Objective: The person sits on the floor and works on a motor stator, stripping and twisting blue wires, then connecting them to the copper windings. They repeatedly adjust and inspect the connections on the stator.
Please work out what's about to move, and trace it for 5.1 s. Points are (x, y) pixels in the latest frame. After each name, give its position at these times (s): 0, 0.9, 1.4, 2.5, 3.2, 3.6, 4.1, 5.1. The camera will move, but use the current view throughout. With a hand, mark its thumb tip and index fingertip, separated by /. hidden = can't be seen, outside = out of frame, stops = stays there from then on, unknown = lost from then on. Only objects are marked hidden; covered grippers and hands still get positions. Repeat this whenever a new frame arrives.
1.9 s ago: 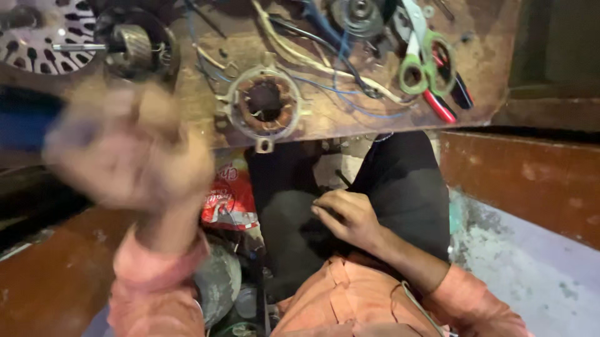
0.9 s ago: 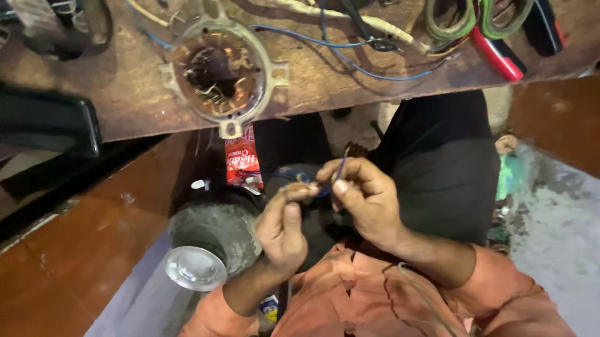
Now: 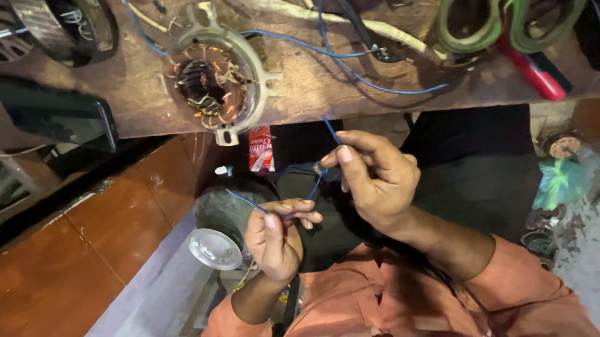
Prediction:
blue twisted test wire: (319, 170) (291, 168) (290, 168) (296, 165) (291, 170) (290, 191) (299, 189) (292, 185)
left hand: (268, 218)/(286, 210) (240, 195)/(261, 190) (238, 192)/(259, 187) (237, 192)/(258, 187) (241, 200)/(260, 197) (273, 218)/(286, 223) (276, 209)/(292, 217) (277, 199)/(289, 206)
right hand: (344, 150)/(341, 135) (340, 148)/(340, 131) (339, 147)/(338, 133) (346, 151)/(345, 135) (334, 177)/(332, 162) (349, 158)/(351, 142) (341, 171)/(342, 161) (332, 163)/(330, 152)

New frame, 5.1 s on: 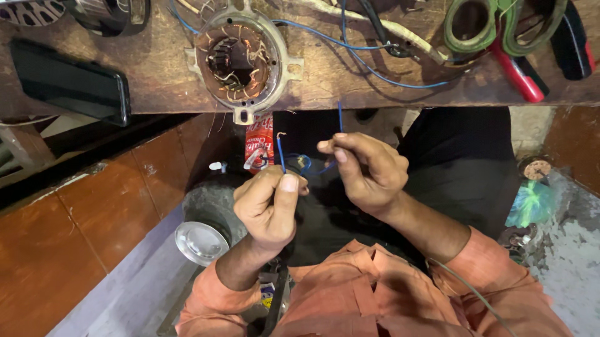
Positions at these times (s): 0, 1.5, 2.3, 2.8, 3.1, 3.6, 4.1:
blue twisted test wire: (303, 163) (266, 234) outside outside outside outside hidden
left hand: (289, 174)/(299, 183) (280, 316)/(297, 302) outside outside outside outside unknown
right hand: (341, 147)/(341, 135) (300, 299)/(303, 304) outside outside outside outside (265, 281)/(247, 250)

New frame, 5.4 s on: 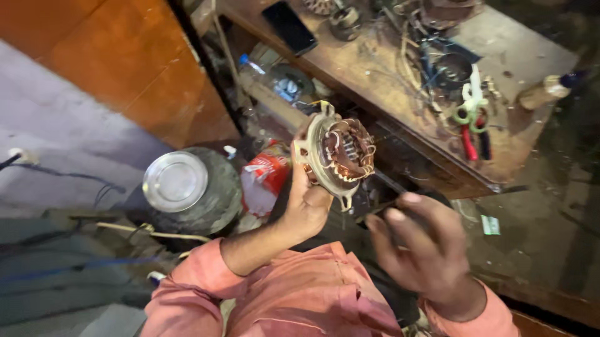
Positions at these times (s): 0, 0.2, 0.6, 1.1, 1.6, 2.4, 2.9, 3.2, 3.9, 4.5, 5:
motor stator with copper windings: (337, 153) (312, 159) (297, 178) (317, 192) (316, 189) (324, 190) (333, 201) (334, 208) (315, 211) (297, 201) (288, 201)
left hand: (326, 189)/(310, 126) (297, 221)/(270, 135) (290, 228)/(247, 156) (318, 236)/(282, 150) (287, 232)/(296, 140) (292, 210)/(304, 142) (306, 228)/(311, 145) (305, 237)/(319, 150) (232, 183)/(345, 177) (241, 159)/(354, 165) (250, 156)/(349, 170)
right hand: (371, 211)/(395, 202) (327, 215)/(329, 214) (327, 228)/(344, 219) (347, 232)/(369, 216) (412, 217)/(428, 206) (367, 137)/(367, 143) stops

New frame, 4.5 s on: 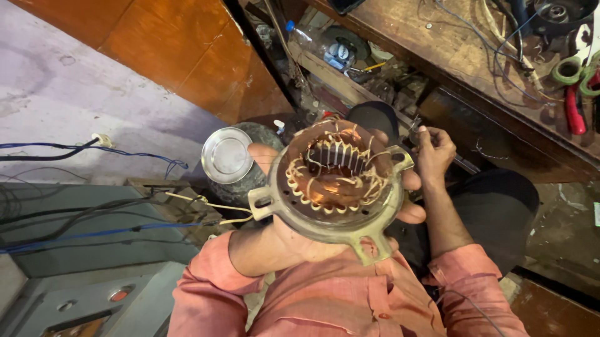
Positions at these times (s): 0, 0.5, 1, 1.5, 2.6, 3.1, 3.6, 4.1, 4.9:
motor stator with copper windings: (336, 180) (323, 180) (350, 173) (344, 192) (362, 180) (346, 184) (348, 186) (344, 177) (346, 166)
left hand: (247, 140)/(376, 146) (260, 137)/(371, 152) (279, 138)/(386, 147) (270, 141)/(402, 156) (330, 229)/(341, 148) (333, 250)/(319, 129) (325, 250)/(322, 128) (319, 231)/(327, 125) (308, 212)/(335, 123)
right hand: (421, 110)/(420, 116) (421, 112)/(421, 117) (391, 216)/(421, 186) (374, 242)/(399, 243) (359, 220)/(374, 180) (386, 232)/(411, 224) (400, 218)/(415, 216) (420, 182)/(428, 158) (368, 215)/(383, 207)

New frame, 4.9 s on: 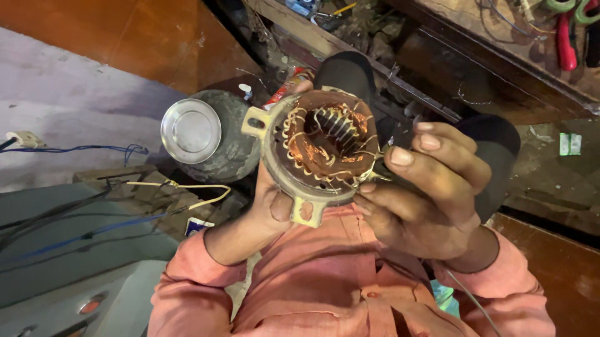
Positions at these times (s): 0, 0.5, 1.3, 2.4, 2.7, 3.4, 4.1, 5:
left hand: (277, 217)/(302, 89) (295, 206)/(290, 129) (290, 218)/(296, 90) (341, 198)/(287, 96) (343, 202)/(277, 101) (365, 213)/(259, 130) (369, 209)/(259, 133) (368, 203)/(257, 131)
right hand: (353, 201)/(368, 190) (346, 229)/(359, 211) (366, 181)/(382, 182) (377, 157)/(386, 147) (378, 167)/(392, 156) (379, 185)/(400, 182) (388, 181)/(410, 179) (388, 170)/(407, 169)

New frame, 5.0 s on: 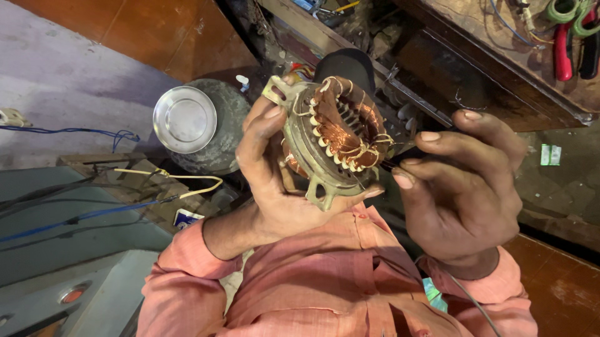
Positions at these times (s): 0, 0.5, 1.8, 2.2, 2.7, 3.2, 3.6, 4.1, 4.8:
motor stator with copper windings: (335, 137) (332, 138) (358, 160) (353, 147) (347, 136) (345, 138) (345, 141) (345, 138) (340, 152)
left hand: (376, 196)/(272, 115) (375, 190)/(272, 127) (372, 211)/(336, 120) (370, 198)/(328, 116) (360, 172)/(339, 129) (362, 168)/(340, 136) (359, 173)/(338, 141) (356, 175)/(336, 137) (335, 169)/(326, 181)
right hand: (398, 164)/(418, 163) (386, 180)/(413, 156) (371, 131)/(385, 100) (398, 123)/(397, 90) (384, 154)/(397, 136) (385, 147)/(398, 136) (405, 146)/(412, 133) (420, 138)/(441, 115) (455, 193)/(461, 175)

